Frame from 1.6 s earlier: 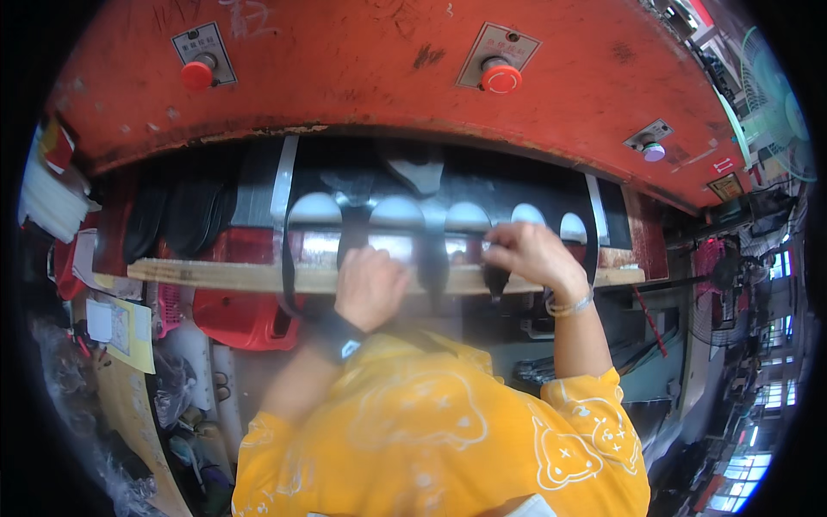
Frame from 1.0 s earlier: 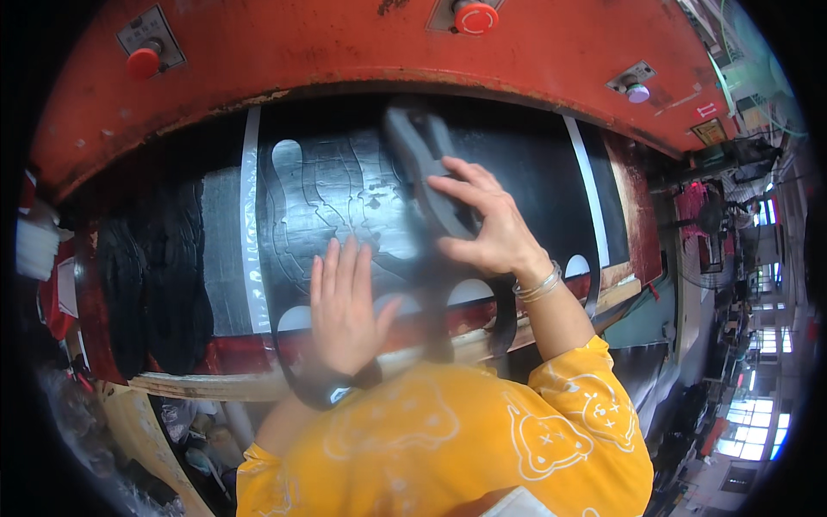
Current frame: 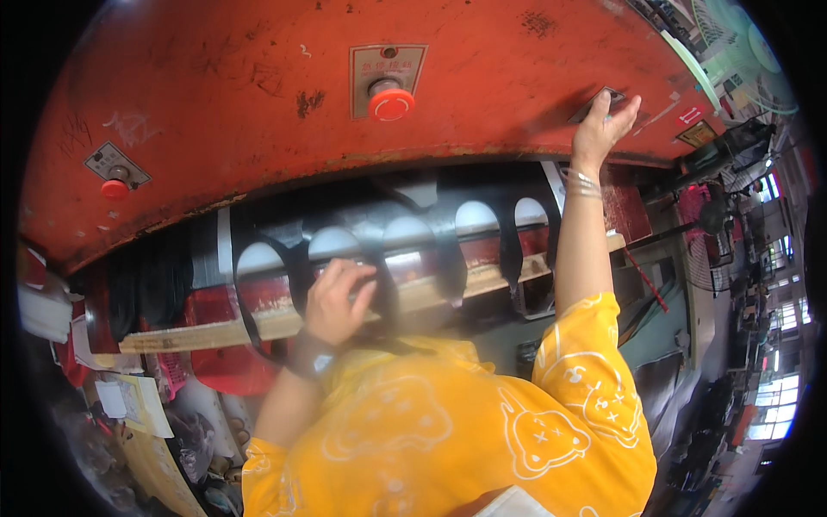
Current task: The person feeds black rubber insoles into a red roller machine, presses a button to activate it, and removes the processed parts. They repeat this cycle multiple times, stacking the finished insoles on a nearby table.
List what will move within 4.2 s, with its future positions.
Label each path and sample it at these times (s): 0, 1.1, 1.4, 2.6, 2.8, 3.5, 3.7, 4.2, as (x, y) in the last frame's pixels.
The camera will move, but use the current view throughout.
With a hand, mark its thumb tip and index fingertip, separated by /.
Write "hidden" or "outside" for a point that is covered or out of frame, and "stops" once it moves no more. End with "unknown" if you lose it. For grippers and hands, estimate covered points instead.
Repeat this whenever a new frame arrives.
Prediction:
grey sole-shaped cutting die: (413, 189) (413, 189) (409, 232) (486, 191) (486, 191) (486, 191) (486, 191) (518, 245)
red sliding press table with wooden edge: (394, 282) (405, 313) (409, 375) (414, 288) (406, 260) (417, 269) (423, 305) (454, 390)
left hand: (371, 286)/(370, 271) (389, 330)/(382, 307) (419, 355)/(397, 298) (410, 305)/(407, 296) (407, 276)/(404, 267) (402, 278)/(399, 279) (417, 317)/(411, 318) (443, 380)/(453, 350)
right hand: (599, 95)/(634, 101) (479, 262)/(482, 249) (407, 290)/(402, 233) (590, 93)/(631, 92) (575, 154)/(600, 135) (473, 290)/(478, 262) (497, 294)/(494, 280) (509, 296)/(507, 242)

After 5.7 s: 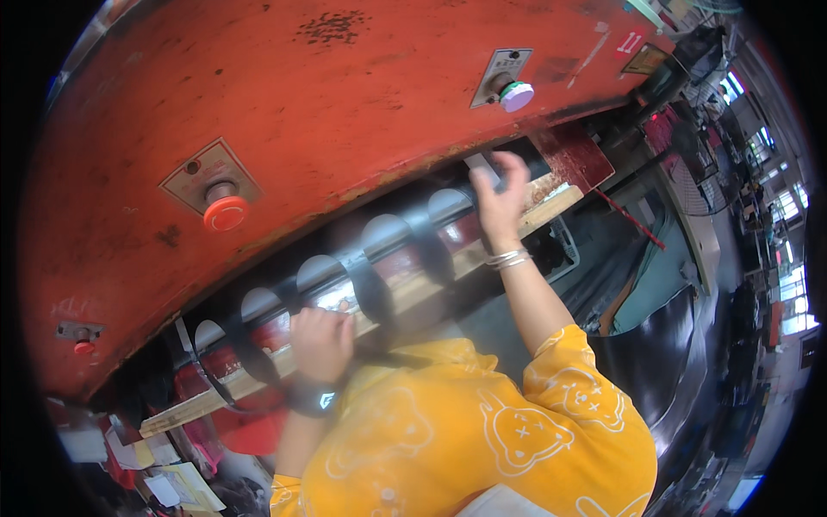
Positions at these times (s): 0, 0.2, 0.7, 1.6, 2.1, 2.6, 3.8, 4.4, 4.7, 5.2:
grey sole-shaped cutting die: hidden hidden hidden (409, 162) (497, 134) (537, 156) stops
large black rubber sheet: (342, 239) (342, 239) (342, 239) (342, 239) (342, 239) (361, 177) (374, 179) (374, 201) (362, 203) (355, 195)
red sliding press table with wooden edge: (368, 295) (372, 294) (372, 296) (375, 317) (408, 282) stops
small stack of black rubber insoles: hidden hidden hidden hidden hidden hidden (399, 163) (324, 107) (310, 111) (289, 112)
left hand: (349, 319)/(344, 322) (349, 319)/(342, 325) (343, 319)/(337, 321) (341, 348)/(339, 344) (191, 359)/(173, 344) (183, 327)/(176, 317) (373, 196)/(408, 160) (285, 60)/(301, 58) (252, 60)/(267, 62) (246, 80)/(256, 73)
right hand: (478, 167)/(495, 152) (523, 69)/(568, 58) (502, 207)/(503, 205) (410, 188)/(426, 140) (494, 159)/(499, 133) (498, 219)/(495, 226) (466, 232)/(468, 239) (466, 227)/(471, 230) (463, 228)/(472, 230) (479, 227)/(485, 226)

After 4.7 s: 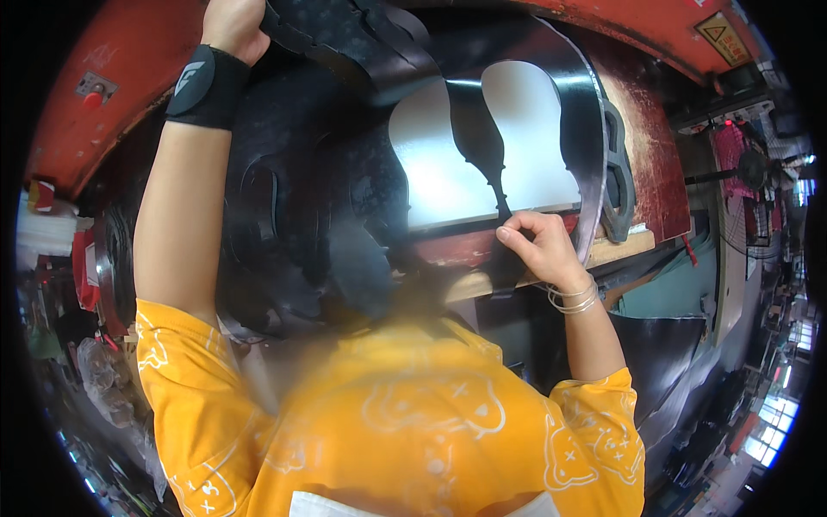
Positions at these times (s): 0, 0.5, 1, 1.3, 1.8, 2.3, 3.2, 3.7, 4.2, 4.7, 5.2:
large black rubber sheet: (388, 162) (379, 155) (371, 176) (364, 182) (344, 173) (320, 189) (320, 189) (298, 186) (301, 175) (288, 177) (295, 170)
small stack of black rubber insoles: (342, 36) (312, 34) (313, 92) (298, 118) (61, 260) hidden hidden hidden hidden hidden hidden
thick stack of black rubber insoles: hidden hidden hidden hidden hidden (303, 233) (367, 244) (150, 171) (258, 260) (196, 254) (162, 212)
left hand: outside outside (297, 84)/(300, 74) (248, 105)/(258, 100) (65, 292)/(63, 278) (282, 254)/(299, 227) (351, 251)/(361, 217) (143, 198)/(144, 178) (234, 240)/(231, 217) (178, 269)/(180, 252) (148, 253)/(141, 231)
right hand: (499, 231)/(508, 234) (518, 247)/(524, 246) (409, 108)/(414, 85) (434, 93)/(429, 78) (440, 87)/(435, 64) (431, 251)/(432, 233) (408, 237)/(397, 247) (358, 283)/(369, 278) (317, 280)/(331, 288) (283, 310)/(290, 301) (250, 304)/(263, 306)

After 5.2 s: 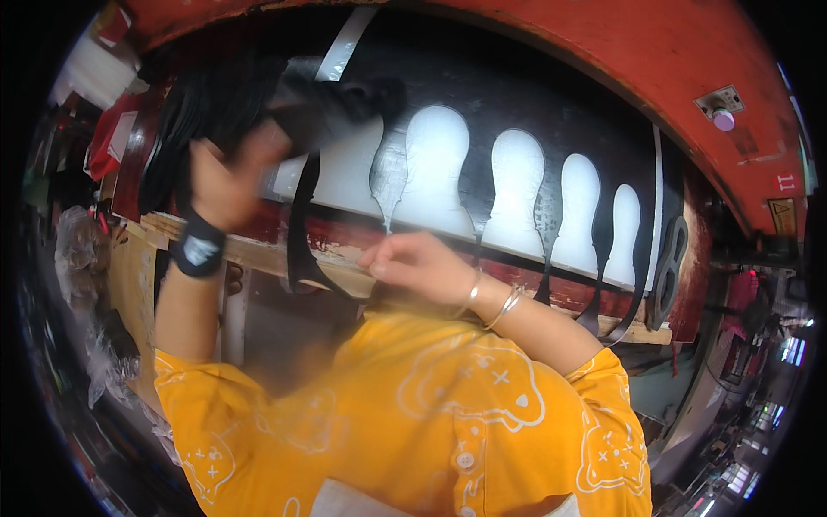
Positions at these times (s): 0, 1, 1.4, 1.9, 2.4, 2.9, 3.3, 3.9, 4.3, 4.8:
large black rubber sheet: (478, 162) (505, 129) stops
thick stack of black rubber insoles: (317, 114) (538, 108) (502, 162) (529, 179) (507, 186) (504, 221) (447, 183) (427, 186) (428, 188) (433, 207)
left hand: (265, 148)/(274, 118) (469, 95)/(488, 17) (435, 142)/(457, 104) (455, 165)/(481, 133) (437, 180)/(476, 126) (468, 202)/(496, 199) (411, 244)/(444, 151) (366, 201)/(404, 157) (395, 199)/(398, 152) (400, 280)/(414, 263)
right hand: (374, 269)/(383, 277) (611, 210)/(619, 185) (558, 211)/(566, 174) (560, 214)/(579, 177) (540, 210)/(568, 166) (586, 225)/(542, 169) (470, 202)/(476, 146) (479, 224)/(473, 184) (488, 195)/(497, 160) (494, 172)/(469, 165)

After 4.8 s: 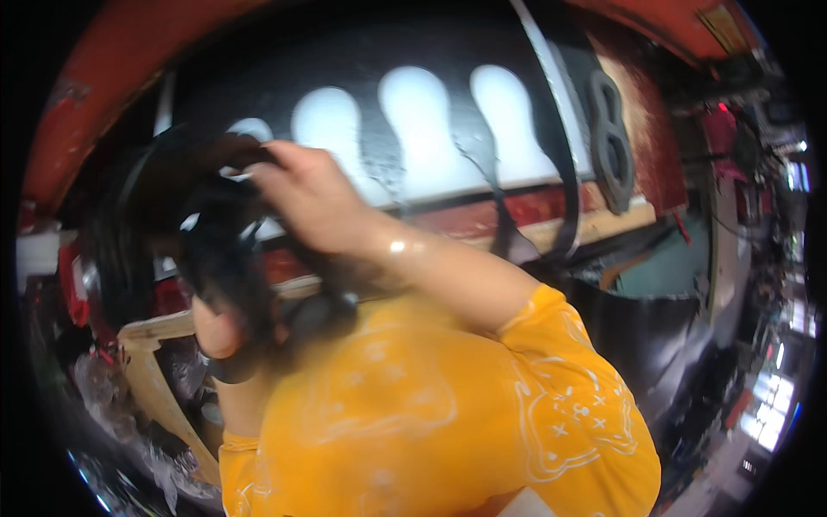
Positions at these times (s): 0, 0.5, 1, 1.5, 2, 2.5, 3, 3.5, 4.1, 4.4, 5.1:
thick stack of black rubber insoles: (220, 233) (288, 222) (310, 193) (249, 192) (222, 207) (293, 184) (324, 120) (183, 137) (237, 103) (220, 118) (70, 320)
bunch of black rubber offcuts: hidden hidden hidden (387, 170) (618, 125) hidden hidden hidden hidden hidden hidden
small oval black rubber piece: hidden hidden hidden hidden hidden hidden hidden (388, 133) (100, 62) hidden hidden
left hand: (217, 311)/(251, 283) (240, 323)/(277, 216) (304, 244)/(301, 190) (183, 223)/(203, 247) (106, 283)/(141, 309) (192, 243)/(288, 126) (363, 251)/(392, 124) (45, 187)/(135, 117) (134, 311)/(169, 166) (189, 316)/(178, 187) (63, 312)/(64, 307)
right hand: (255, 164)/(246, 170) (263, 138)/(272, 143) (327, 138)/(310, 101) (419, 110)/(385, 115) (657, 155)/(648, 141) (596, 281)/(592, 282) (600, 124)/(599, 62) (403, 133)/(358, 138) (121, 92)/(94, 71) (125, 259)/(49, 170) (443, 135)/(437, 116)

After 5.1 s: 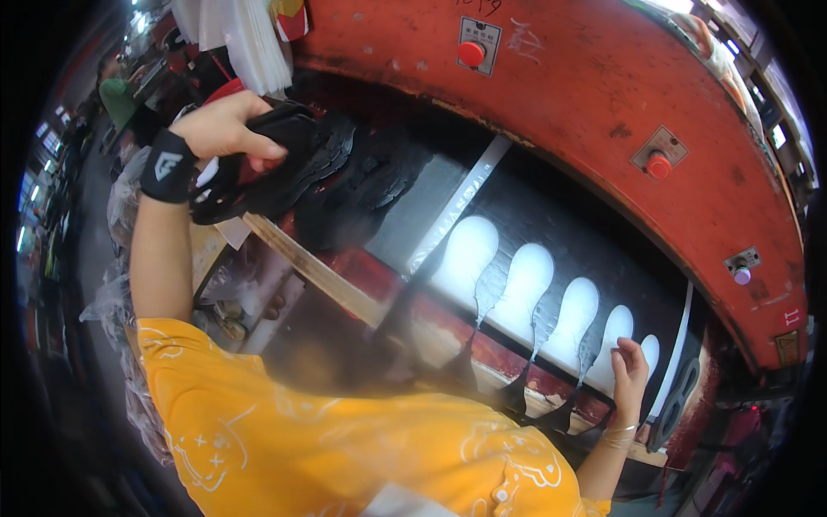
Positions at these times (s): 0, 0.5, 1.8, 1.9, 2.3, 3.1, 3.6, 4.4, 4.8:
thick stack of black rubber insoles: (265, 162) (338, 163) hidden hidden hidden hidden hidden hidden hidden
small oval black rubber piece: hidden hidden hidden hidden hidden hidden outside (638, 489) (673, 421)
left hand: (282, 154)/(281, 150) (413, 151)/(423, 114) (609, 516)/(623, 511) outside (585, 451)/(587, 444) (585, 415)/(593, 407) (606, 402)/(609, 396) (580, 440)/(588, 420) (336, 285)/(326, 263)
right hand: (616, 353)/(620, 340) (643, 408)/(659, 401) (615, 512)/(619, 511) outside outside outside outside (634, 490)/(652, 477) (656, 434)/(673, 424)

